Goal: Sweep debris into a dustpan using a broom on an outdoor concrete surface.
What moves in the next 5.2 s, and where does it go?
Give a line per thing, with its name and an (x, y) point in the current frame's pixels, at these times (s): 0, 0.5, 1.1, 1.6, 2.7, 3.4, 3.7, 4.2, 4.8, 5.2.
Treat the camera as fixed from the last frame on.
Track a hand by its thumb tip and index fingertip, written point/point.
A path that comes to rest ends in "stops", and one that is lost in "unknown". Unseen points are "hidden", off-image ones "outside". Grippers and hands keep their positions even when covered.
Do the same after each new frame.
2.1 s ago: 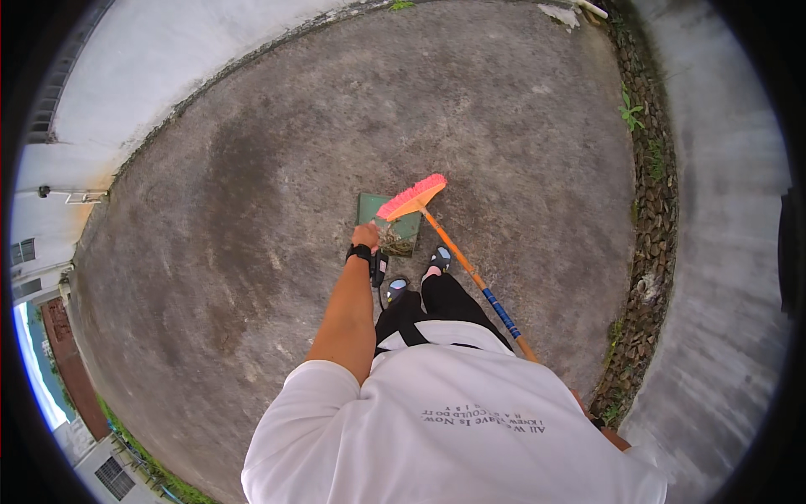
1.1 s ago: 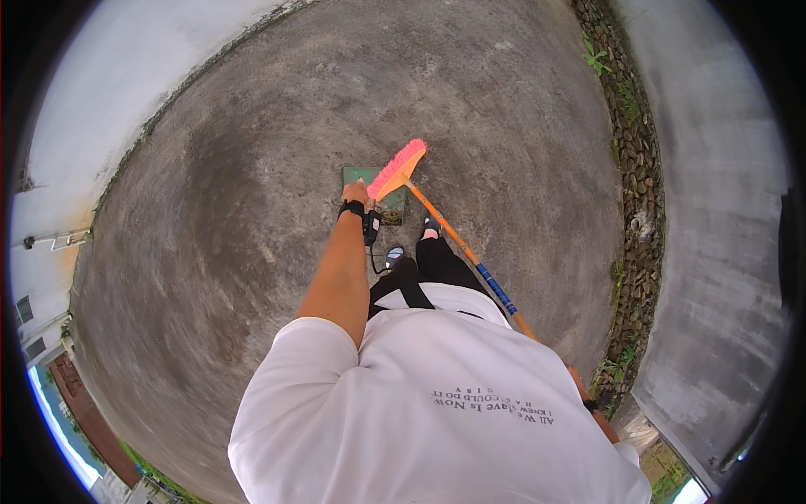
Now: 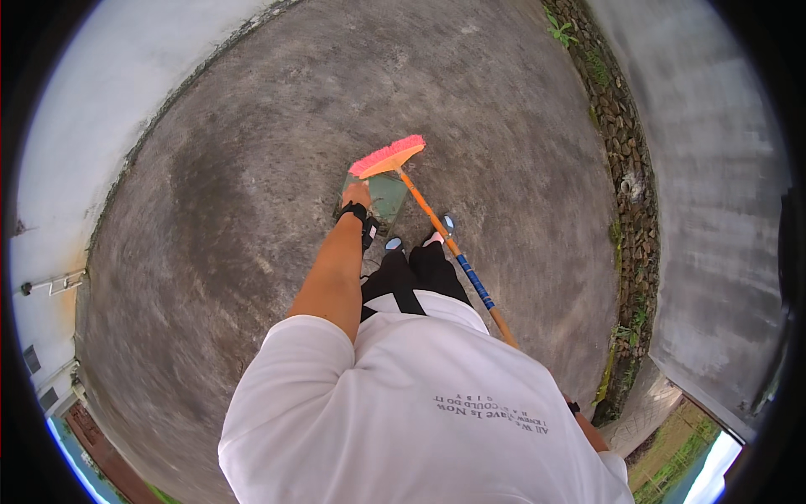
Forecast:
orange broom with pink bristles: (441, 228) (435, 192) (494, 217) (471, 235) (577, 300) (608, 348) (618, 340) (639, 304) (626, 267) (632, 251)
green long-handled dustpan: (380, 197) (376, 202) (390, 201) (378, 208) (471, 195) (582, 208) (607, 215) (620, 219) (620, 219) (613, 218)
left hand: (366, 182)/(360, 188) (371, 194)/(366, 197) (381, 184)/(380, 192) (367, 190)/(364, 204) (461, 140)/(452, 149) (598, 162)/(591, 165) (622, 179)/(616, 180) (633, 193)/(628, 195) (629, 203)/(626, 202) (625, 208)/(620, 203)
right hand: (526, 370)/(529, 366) (525, 311)/(528, 304) (511, 356)/(511, 360) (502, 369)/(504, 371) (524, 366)/(519, 368) (567, 346)/(565, 346) (581, 340)/(578, 340) (608, 327)/(604, 327) (608, 310)/(604, 314) (621, 313)/(617, 317)

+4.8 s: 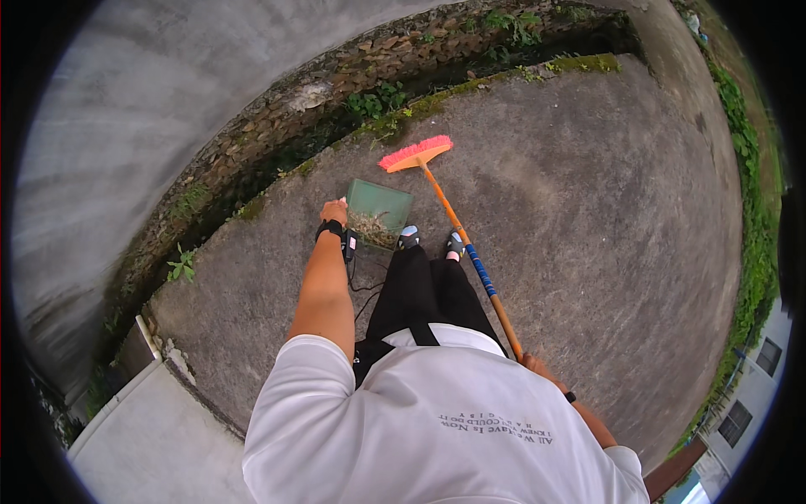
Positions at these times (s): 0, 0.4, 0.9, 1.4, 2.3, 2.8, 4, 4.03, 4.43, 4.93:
orange broom with pink bristles: (455, 220) (427, 231) (427, 232) (467, 217) (514, 190) (623, 215) (655, 172) (657, 170) (671, 177) (634, 151)
green long-handled dustpan: (377, 213) (377, 212) (371, 210) (372, 209) (393, 203) (450, 159) (547, 112) (547, 111) (555, 106) (562, 103)
left hand: (344, 204)/(344, 204) (352, 190)/(348, 196) (348, 200)/(347, 203) (351, 204)/(351, 204) (362, 176)/(364, 182) (416, 118)/(413, 125) (539, 81)/(533, 87) (540, 81)/(534, 86) (543, 79)/(538, 85) (555, 85)/(551, 90)
right hand: (520, 363)/(525, 361) (526, 371)/(530, 370) (523, 362)/(528, 358) (529, 360)/(534, 357) (529, 340)/(529, 341) (581, 308)/(579, 312) (629, 232)/(631, 237) (632, 230)/(634, 235) (647, 209)/(646, 211) (636, 242)/(635, 246)

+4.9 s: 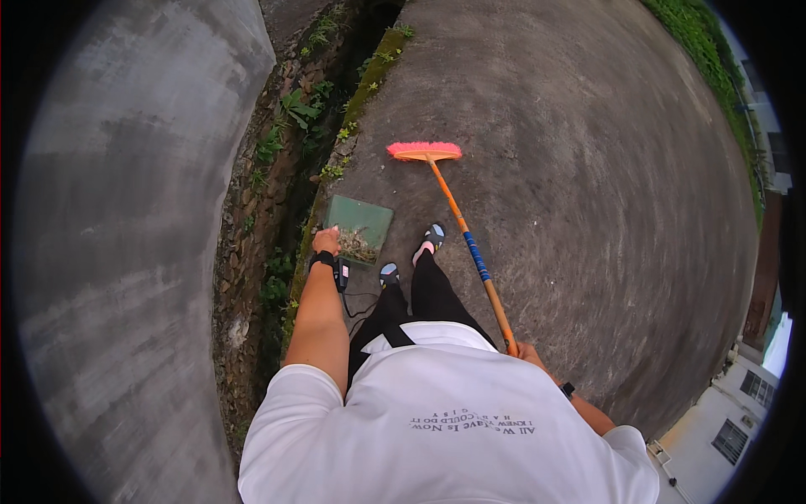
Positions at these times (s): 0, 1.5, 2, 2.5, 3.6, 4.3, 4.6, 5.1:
orange broom with pink bristles: (457, 214) (425, 212) (414, 269) (488, 195) (466, 219) (412, 261) (459, 220) (402, 284)
left hand: (336, 224)/(338, 231) (340, 220)/(342, 226) (338, 221)/(339, 226) (345, 229)/(344, 235) (351, 233)/(348, 237) (354, 227)/(353, 233) (352, 229)/(353, 242) (353, 226)/(355, 241)
right hand: (505, 351)/(507, 353) (497, 346)/(503, 345) (523, 396)/(526, 393) (525, 307)/(526, 307) (514, 340)/(516, 338) (508, 397)/(510, 397) (507, 342)/(511, 345) (514, 410)/(518, 406)

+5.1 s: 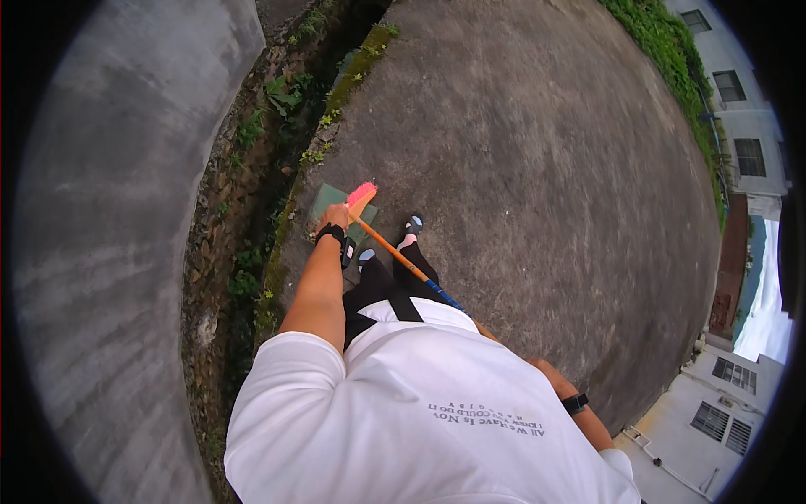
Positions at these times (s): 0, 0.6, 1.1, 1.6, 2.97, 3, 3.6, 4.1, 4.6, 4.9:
orange broom with pink bristles: (399, 256) (428, 236) (499, 195) (495, 160) (511, 35) (509, 32) (490, 37) (487, 29) (491, 45) (495, 38)
green long-handled dustpan: (346, 213) (350, 216) (353, 218) (374, 199) (414, 71) (414, 71) (423, 52) stops
left hand: (346, 200)/(347, 216) (342, 204)/(342, 210) (333, 209)/(334, 216) (327, 163)/(328, 174) (374, 49)/(375, 58) (374, 48)/(374, 57) (402, 41)/(402, 48) (415, 40)/(416, 46) (410, 43)/(408, 50) (411, 42)/(408, 48)
right hand: (522, 374)/(524, 370) (513, 378)/(514, 383) (521, 312)/(525, 317) (532, 280)/(532, 287) (574, 96)/(577, 103) (571, 89)/(574, 97) (578, 90)/(580, 92) (573, 80)/(577, 86) (592, 92)/(595, 96) (585, 89)/(587, 95)

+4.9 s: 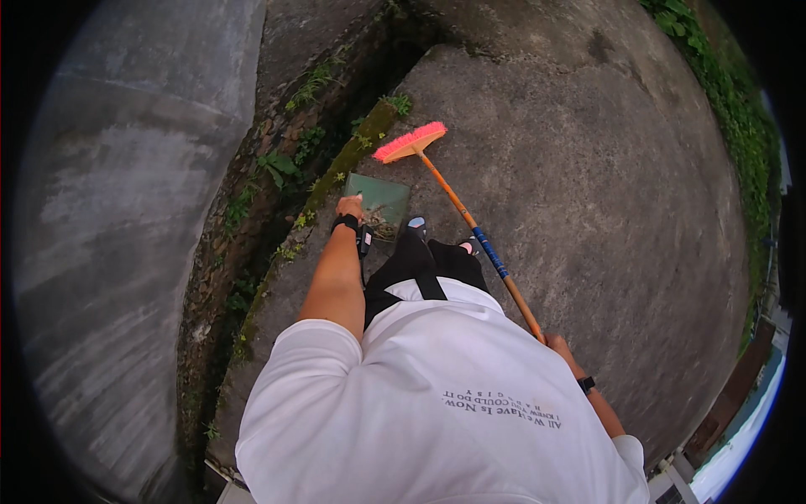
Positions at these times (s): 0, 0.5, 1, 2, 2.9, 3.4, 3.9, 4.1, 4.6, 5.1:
orange broom with pink bristles: (463, 212) (450, 226) (494, 218) (497, 240) (489, 181) (558, 107) (562, 85) (560, 90) (543, 67) (554, 69)
green long-handled dustpan: (378, 207) (380, 207) (383, 211) (393, 205) (399, 198) (429, 148) (472, 92) (483, 84) stops
left hand: (360, 191)/(359, 195) (365, 196)/(365, 202) (364, 192)/(365, 197) (373, 181)/(373, 185) (379, 171)/(375, 177) (401, 115)/(398, 124) (444, 66)/(443, 72) (462, 64)/(461, 70) (473, 63)/(471, 69) (460, 66)/(457, 75)
right hand: (538, 340)/(541, 342) (536, 346)/(542, 344) (534, 351)/(534, 358) (516, 391)/(515, 391) (523, 337)/(525, 338) (579, 222)/(577, 227) (596, 180)/(596, 185) (608, 196)/(609, 201) (619, 172)/(622, 177) (620, 163)/(623, 173)

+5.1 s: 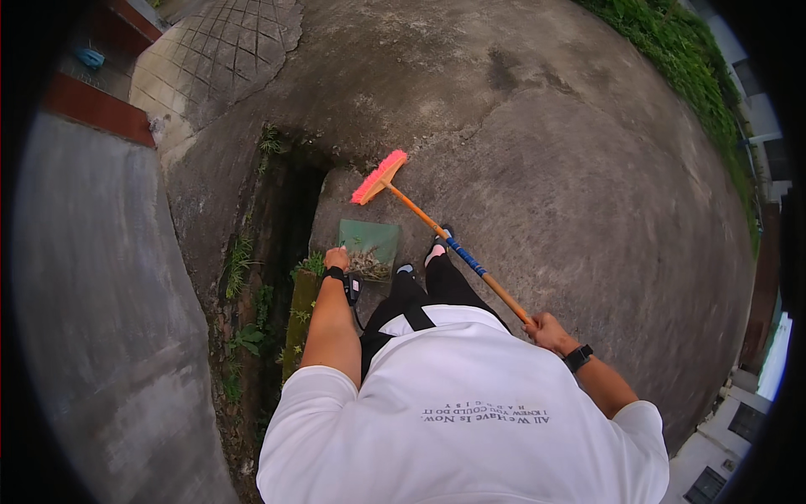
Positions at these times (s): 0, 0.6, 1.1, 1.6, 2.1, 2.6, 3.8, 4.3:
orange broom with pink bristles: (433, 226) (538, 141) (502, 117) (500, 44) (514, 3) (515, 41) (543, 8) (569, 19)
green long-handled dustpan: (368, 249) (361, 234) (347, 176) (355, 95) (373, 46) (393, 17) outside outside
left hand: (344, 243)/(345, 253) (302, 222)/(303, 235) (284, 161)/(286, 177) (312, 82)/(313, 94) (324, 23)/(321, 33) outside outside outside
right hand: (526, 323)/(532, 330) (546, 229)/(551, 239) (525, 216)/(530, 225) (505, 115)/(508, 119) (510, 44)/(510, 47) (513, 87)/(512, 94) (506, 9)/(506, 10) (540, 21)/(537, 20)

